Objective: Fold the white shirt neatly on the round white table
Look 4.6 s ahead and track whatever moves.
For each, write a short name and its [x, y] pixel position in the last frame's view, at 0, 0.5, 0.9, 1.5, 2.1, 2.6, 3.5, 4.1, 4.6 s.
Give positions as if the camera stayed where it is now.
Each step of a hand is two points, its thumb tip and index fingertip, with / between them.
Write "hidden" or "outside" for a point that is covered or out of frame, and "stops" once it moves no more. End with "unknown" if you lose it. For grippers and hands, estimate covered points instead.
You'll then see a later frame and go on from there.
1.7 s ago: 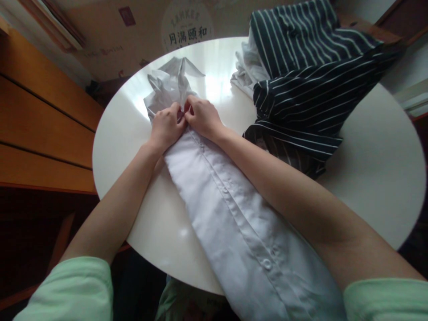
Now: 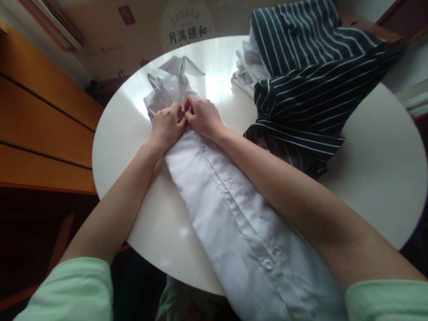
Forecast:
left hand: [185, 115]/[184, 112] [186, 115]/[184, 116] [188, 113]/[184, 120] [187, 110]/[185, 118] [187, 106]/[185, 117] [186, 106]/[186, 110] [183, 110]/[187, 114] stops

